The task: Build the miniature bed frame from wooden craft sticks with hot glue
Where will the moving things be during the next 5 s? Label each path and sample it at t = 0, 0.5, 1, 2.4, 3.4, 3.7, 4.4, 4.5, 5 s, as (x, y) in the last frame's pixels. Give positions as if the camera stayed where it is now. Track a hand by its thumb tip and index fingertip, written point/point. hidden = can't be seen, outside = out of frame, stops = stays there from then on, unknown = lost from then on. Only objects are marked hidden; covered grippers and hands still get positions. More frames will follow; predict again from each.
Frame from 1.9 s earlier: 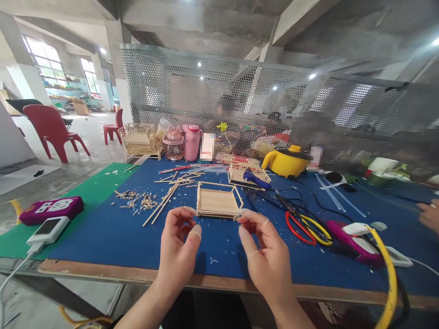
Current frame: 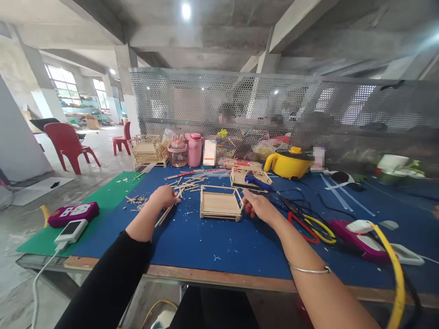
blue-handled cutting pliers: (256, 202) (256, 202) (256, 202) (256, 202) (256, 202) (256, 202) (274, 195) (280, 197) (258, 236)
thin wooden stick: hidden hidden hidden (193, 199) (207, 226) (206, 225) (196, 221) (195, 221) (225, 229)
left hand: (178, 195)/(176, 192) (190, 190)/(186, 185) unknown
right hand: (243, 189)/(244, 207) (249, 185)/(243, 198) (244, 186)/(242, 201) (243, 189)/(243, 185) (293, 220)/(299, 225) (257, 210)/(264, 210) (285, 203)/(290, 214) (289, 211)/(295, 227) (238, 262)/(238, 234)

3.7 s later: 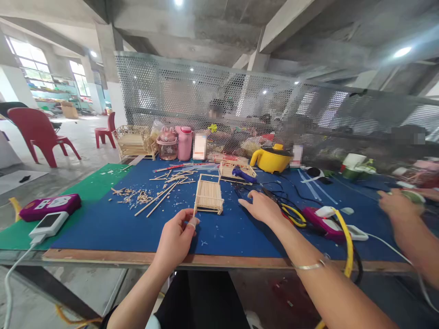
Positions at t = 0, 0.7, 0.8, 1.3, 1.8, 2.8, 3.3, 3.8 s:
blue-handled cutting pliers: (241, 190) (257, 183) (262, 184) (241, 217) (234, 219) (230, 239) (261, 193) hidden
thin wooden stick: (195, 212) (185, 208) (185, 208) (212, 214) (204, 209) (220, 242) (152, 171) hidden
left hand: (196, 218)/(198, 214) (184, 211)/(189, 218) (184, 208)/(191, 217) (212, 214)/(220, 224) (207, 208)/(212, 221) (230, 237)/(228, 264) (167, 171)/(174, 181) (197, 187)/(196, 187)
right hand: (242, 198)/(249, 199) (267, 191)/(270, 200) (269, 196)/(273, 210) (223, 241)/(224, 217) (231, 260)/(220, 214) (223, 298)/(213, 231) (246, 196)/(247, 183) unknown

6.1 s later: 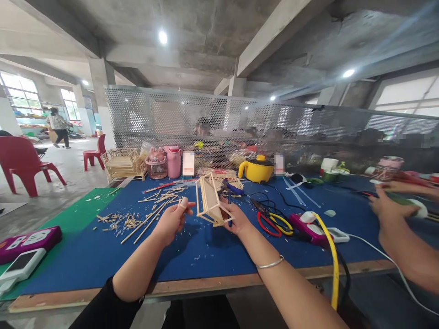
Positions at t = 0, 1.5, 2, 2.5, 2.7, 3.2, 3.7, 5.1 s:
miniature wooden bed frame: (211, 200) (201, 210) stops
blue-handled cutting pliers: (228, 206) hidden hidden (227, 201) (231, 195) (216, 239) (214, 241) (219, 244)
thin wooden stick: (180, 202) (173, 204) (192, 232) (192, 229) (193, 229) (195, 230) stops
left hand: (193, 200)/(197, 207) (175, 208)/(181, 212) (195, 227)/(196, 228) (196, 227)/(197, 231) (196, 227)/(197, 230) (195, 231)/(199, 231) (197, 231)/(200, 233) (198, 236)/(196, 253)

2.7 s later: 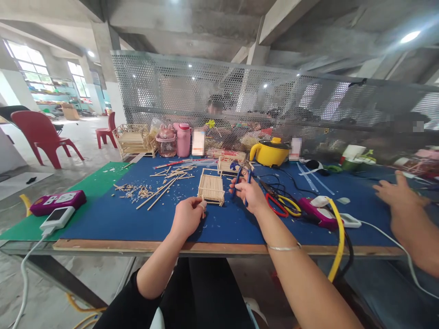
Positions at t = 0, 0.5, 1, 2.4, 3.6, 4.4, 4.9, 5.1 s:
blue-handled cutting pliers: (243, 175) (225, 214) (222, 214) (227, 217) (221, 215) (223, 210) stops
left hand: (206, 201)/(207, 204) (206, 205)/(209, 205) (207, 204)/(209, 207) (208, 208)/(206, 223) (200, 199)/(204, 206) (204, 204)/(209, 209) (206, 204)/(210, 211) (206, 204)/(210, 213)
right hand: (233, 182)/(232, 173) (240, 226)/(222, 205) (238, 226)/(219, 206) (234, 223)/(224, 224) (243, 227)/(227, 200) (239, 225)/(222, 202) (235, 224)/(215, 205) (237, 224)/(216, 205)

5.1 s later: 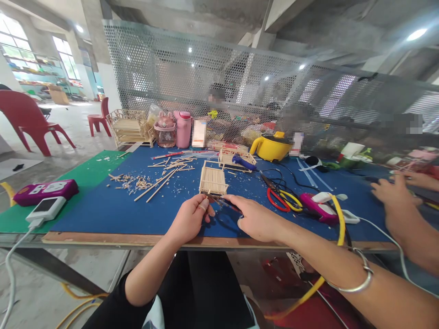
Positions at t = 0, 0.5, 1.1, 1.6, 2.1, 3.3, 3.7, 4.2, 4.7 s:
blue-handled cutting pliers: (225, 205) (226, 208) (222, 206) (223, 202) (220, 212) (227, 212) (226, 216) (230, 205) (219, 186)
left hand: (210, 198)/(214, 208) (213, 198)/(212, 213) (213, 196)/(206, 213) (209, 192)/(204, 209) unknown
right hand: (241, 219)/(219, 199) (238, 220)/(220, 212) (238, 220)/(225, 207) (240, 211)/(232, 202) (241, 226)/(229, 196) (242, 223)/(224, 214) (237, 226)/(220, 218) (237, 214)/(221, 209) (235, 195)/(215, 186)

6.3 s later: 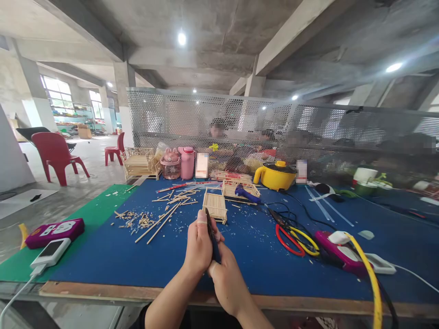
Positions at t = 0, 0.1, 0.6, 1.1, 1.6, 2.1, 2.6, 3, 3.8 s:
blue-handled cutting pliers: (212, 234) (214, 233) (218, 236) (228, 236) (216, 236) (220, 236) (215, 236) (230, 241) (220, 266)
left hand: (201, 207)/(216, 229) (204, 207)/(216, 229) (210, 216)/(223, 221) (221, 244)/(213, 234) (226, 227)/(229, 225) (228, 221)/(231, 235) (218, 216)/(225, 235) (222, 218)/(234, 230) (204, 228)/(207, 246)
right hand: (204, 255)/(197, 228) (204, 254)/(197, 229) (215, 254)/(203, 235) (240, 256)/(229, 239) (225, 265)/(220, 240) (246, 265)/(242, 250) (238, 263)/(239, 252) (244, 275)/(240, 265) (224, 310)/(210, 284)

